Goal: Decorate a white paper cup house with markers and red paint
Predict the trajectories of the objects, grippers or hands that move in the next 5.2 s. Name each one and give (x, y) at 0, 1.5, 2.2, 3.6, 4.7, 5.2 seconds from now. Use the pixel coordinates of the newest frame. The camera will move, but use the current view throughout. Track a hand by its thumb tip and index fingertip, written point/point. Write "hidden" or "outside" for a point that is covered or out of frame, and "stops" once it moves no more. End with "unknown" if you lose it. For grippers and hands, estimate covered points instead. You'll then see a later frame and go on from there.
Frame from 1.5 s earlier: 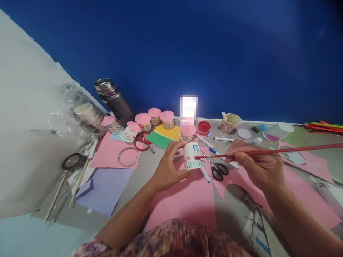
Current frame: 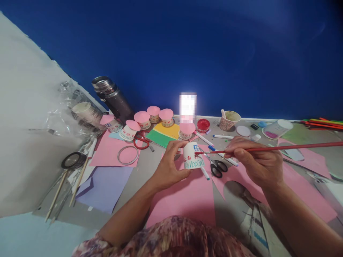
long red paintbrush: (263, 149) (264, 147) (264, 149) (269, 144) stops
right hand: (234, 148)/(225, 153) (239, 147)/(230, 152) (235, 150)/(226, 157) (244, 143)/(234, 146) stops

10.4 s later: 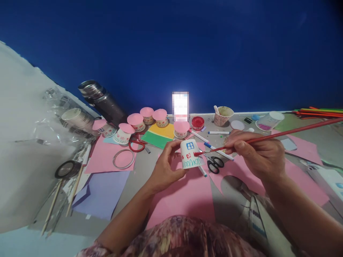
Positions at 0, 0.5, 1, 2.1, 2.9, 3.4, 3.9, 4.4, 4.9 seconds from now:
white decorated paper cup house: (190, 153) (191, 154) (191, 154) (190, 153) (191, 153) (192, 154) (190, 152) (178, 145) (176, 144)
long red paintbrush: (262, 138) (262, 138) (264, 138) (267, 135) (291, 132) (293, 134) (337, 140) (259, 121) (211, 95)
left hand: (190, 169)/(185, 143) (190, 169)/(185, 144) (191, 169)/(186, 143) (189, 168)/(183, 142) (190, 168)/(183, 142) (191, 169)/(184, 143) (188, 164)/(182, 142) (174, 153)/(172, 138) (175, 150)/(171, 136)
right hand: (235, 142)/(226, 147) (233, 143)/(225, 148) (234, 141)/(225, 148) (235, 139)/(227, 144) (239, 137)/(229, 145) (248, 134)/(235, 139) (287, 124)/(264, 128) (234, 118)/(227, 121) (204, 104)/(203, 110)

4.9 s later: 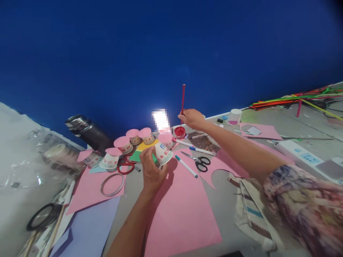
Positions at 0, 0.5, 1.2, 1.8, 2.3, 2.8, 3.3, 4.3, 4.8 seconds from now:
white decorated paper cup house: (163, 153) (164, 151) (189, 161) (187, 162) (189, 169) (189, 164) (181, 157) (172, 154) (172, 158)
long red paintbrush: (183, 107) (173, 113) (159, 123) (159, 123) (159, 123) (159, 123) (159, 123) (189, 114) (212, 136)
left hand: (164, 160)/(156, 147) (169, 159)/(154, 146) (186, 180)/(171, 147) (187, 176)/(179, 153) (194, 184)/(185, 153) (191, 181)/(181, 151) (183, 171)/(174, 151) (176, 162)/(165, 150) (173, 169)/(168, 151)

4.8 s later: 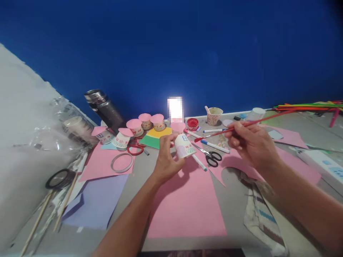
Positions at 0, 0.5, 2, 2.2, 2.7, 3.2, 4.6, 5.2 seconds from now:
white decorated paper cup house: (184, 146) (193, 155) (194, 154) (194, 154) (194, 154) (194, 155) (195, 154) (196, 153)
long red paintbrush: (241, 126) (252, 136) (257, 134) (257, 134) (259, 133) (258, 135) (267, 133) (262, 134)
left hand: (183, 158)/(181, 139) (189, 167)/(192, 145) (192, 167)/(192, 144) (192, 167)/(192, 145) (193, 165)/(192, 144) (189, 167)/(194, 146) (190, 166)/(192, 145) (193, 164)/(191, 142)
right hand: (234, 120)/(230, 127) (236, 136)/(230, 141) (237, 137)/(231, 141) (236, 138)/(230, 142) (237, 135)/(232, 140) (235, 138)/(229, 143) (241, 134)/(235, 139) (237, 136)/(231, 142)

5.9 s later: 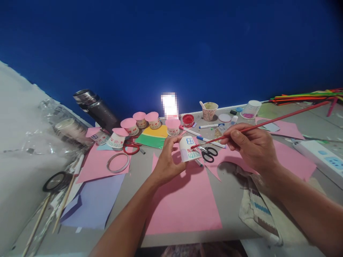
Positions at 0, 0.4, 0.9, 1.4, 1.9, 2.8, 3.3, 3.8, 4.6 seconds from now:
white decorated paper cup house: (189, 148) (189, 149) (188, 148) (175, 141) (175, 139) (167, 136) (171, 138) (171, 137) (168, 136)
long red paintbrush: (255, 126) (254, 127) (260, 123) (194, 90) (185, 92) stops
left hand: (188, 160)/(185, 139) (189, 159)/(185, 138) (184, 159)/(183, 138) (177, 149)/(169, 134) (176, 147)/(167, 134) (170, 142)/(157, 131) (168, 139)/(166, 136) (174, 145)/(161, 132) (167, 142)/(159, 131)
right hand: (230, 130)/(225, 136) (228, 131)/(224, 137) (235, 126)/(229, 130) (189, 99)/(191, 104) (190, 100)/(194, 101) (200, 154)/(203, 160) (200, 155)/(202, 161) (199, 156)/(202, 162) (199, 156)/(203, 163)

